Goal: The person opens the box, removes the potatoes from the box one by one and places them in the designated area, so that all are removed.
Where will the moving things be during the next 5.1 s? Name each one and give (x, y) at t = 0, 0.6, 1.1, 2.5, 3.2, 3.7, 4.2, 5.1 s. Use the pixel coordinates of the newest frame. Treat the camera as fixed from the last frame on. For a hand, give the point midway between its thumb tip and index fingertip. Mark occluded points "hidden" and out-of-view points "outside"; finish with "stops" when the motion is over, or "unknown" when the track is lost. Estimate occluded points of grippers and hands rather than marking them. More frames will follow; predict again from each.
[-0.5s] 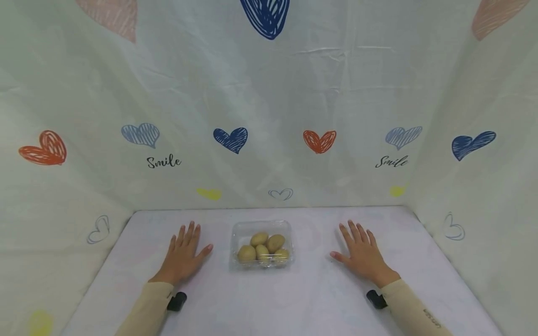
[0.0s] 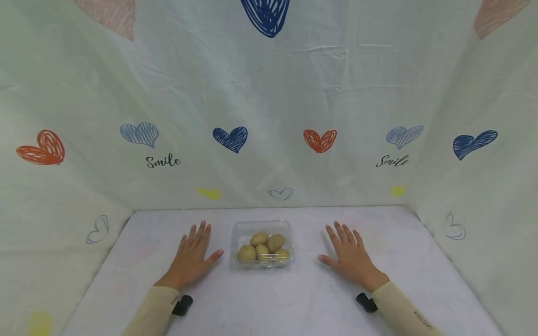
left hand: (211, 241) (228, 246) (239, 250) stops
right hand: (323, 244) (303, 248) (286, 250) (275, 251) stops

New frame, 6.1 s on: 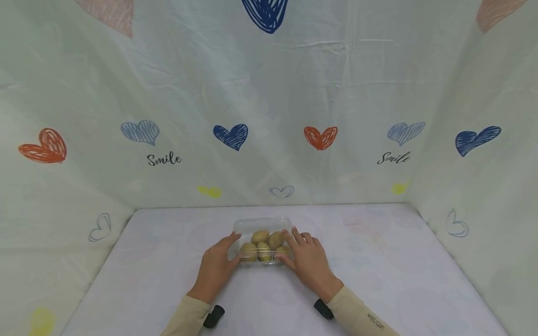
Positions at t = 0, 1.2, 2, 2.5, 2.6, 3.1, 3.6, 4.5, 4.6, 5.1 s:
clear plastic hinged box: (263, 240) (263, 238) (263, 233) (263, 234) (263, 233) (264, 227) stops
right hand: (277, 246) (283, 234) (288, 219) (286, 215) (285, 214) (286, 209) (285, 208) (276, 240) (276, 241) (275, 250)

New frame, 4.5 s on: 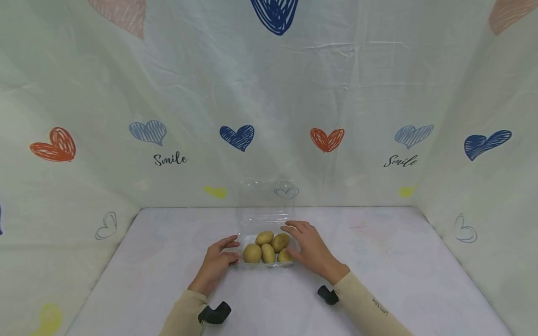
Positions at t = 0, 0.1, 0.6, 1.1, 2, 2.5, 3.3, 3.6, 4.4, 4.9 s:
small yellow potato: (285, 256) (285, 256) (285, 256) (285, 256) (285, 254) (284, 253) (284, 246) (288, 242) (317, 237) (328, 240)
right hand: (281, 241) (280, 243) (279, 252) (281, 258) (282, 257) (283, 254) (280, 248) (281, 244) (312, 242) (325, 243)

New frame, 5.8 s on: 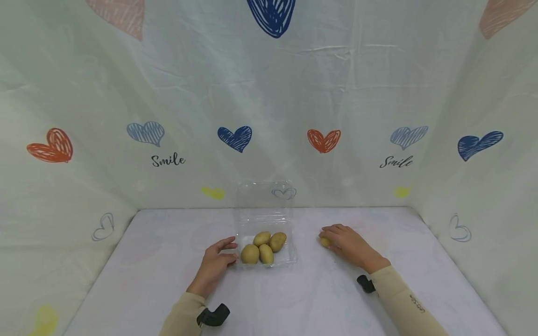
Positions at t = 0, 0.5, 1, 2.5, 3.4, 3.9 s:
right hand: (325, 244) (316, 241) (299, 241) (275, 246) stops

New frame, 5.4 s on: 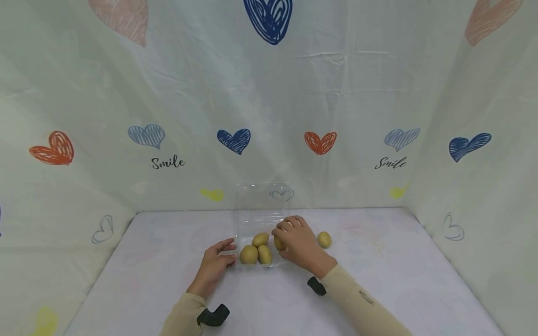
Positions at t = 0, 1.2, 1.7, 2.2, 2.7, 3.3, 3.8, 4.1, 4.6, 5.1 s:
oval brownish potato: (280, 242) (324, 239) (339, 239) stops
right hand: (274, 245) (318, 244) (335, 243) (338, 244) (336, 244) (332, 243) (306, 249) (295, 251) (277, 250) (264, 254)

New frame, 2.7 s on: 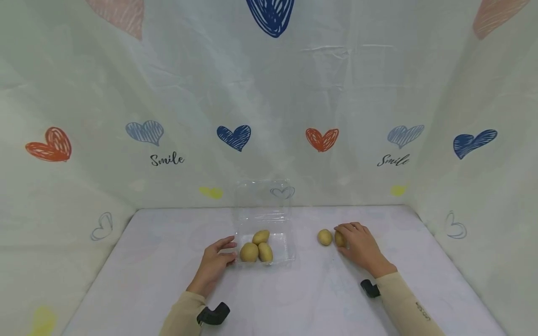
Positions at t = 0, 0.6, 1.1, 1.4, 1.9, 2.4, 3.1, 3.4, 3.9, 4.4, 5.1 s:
oval yellow potato: (266, 252) (266, 252) (266, 252) (266, 252) (266, 252) (266, 252) (266, 254) (268, 252) (271, 251) (273, 250) (283, 239)
right hand: (337, 242) (333, 240) (307, 247) (296, 248) (277, 248) (264, 251) (260, 257) (264, 256) (266, 254) (269, 253) (280, 243)

